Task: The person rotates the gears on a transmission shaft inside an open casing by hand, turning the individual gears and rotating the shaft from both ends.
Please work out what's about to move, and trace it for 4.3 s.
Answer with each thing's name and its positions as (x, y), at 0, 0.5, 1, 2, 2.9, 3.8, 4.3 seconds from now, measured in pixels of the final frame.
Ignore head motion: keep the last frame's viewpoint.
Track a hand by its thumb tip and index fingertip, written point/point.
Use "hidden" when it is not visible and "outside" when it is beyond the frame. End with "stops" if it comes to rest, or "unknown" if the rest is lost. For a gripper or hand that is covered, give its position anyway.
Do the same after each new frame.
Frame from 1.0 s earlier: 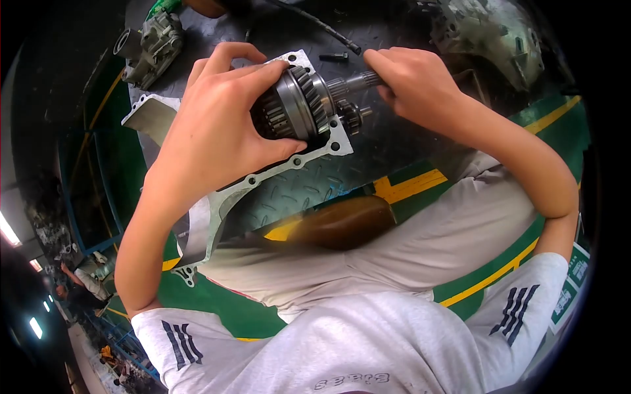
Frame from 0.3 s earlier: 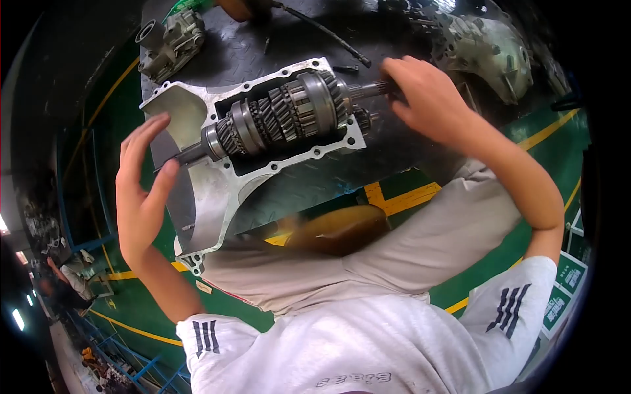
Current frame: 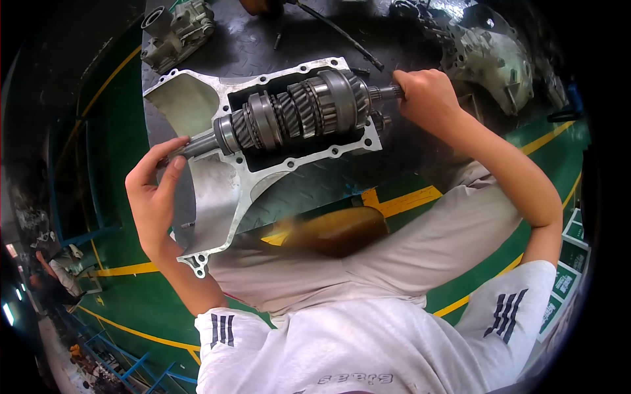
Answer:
steel transmission shaft with gears: (290, 114) (287, 115) (289, 117) (297, 115) (297, 113) (309, 114) (298, 113)
left hand: (183, 159)/(182, 141) (182, 169)/(179, 144) (187, 169)/(179, 146) (182, 161)/(173, 151) (166, 143)/(173, 150) (171, 138)/(181, 153) (169, 138)/(179, 154)
right hand: (404, 92)/(408, 90) (404, 96)/(404, 84) (406, 105)/(400, 91) (402, 105)/(398, 89) (408, 111)/(409, 105) (399, 128)/(419, 119) (386, 119)/(404, 112)

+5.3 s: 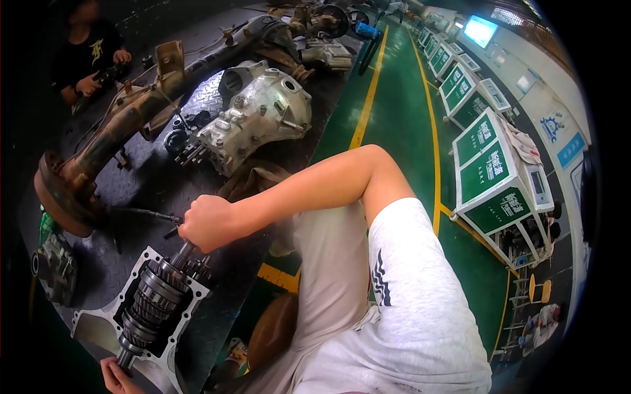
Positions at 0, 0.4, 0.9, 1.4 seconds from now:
left hand: (108, 359)/(117, 360) (124, 372)/(109, 363) (127, 370)/(113, 359) (116, 368)/(109, 362)
right hand: (205, 242)/(204, 235) (203, 242)/(199, 237) (209, 243)/(208, 238) (219, 240)/(200, 233)

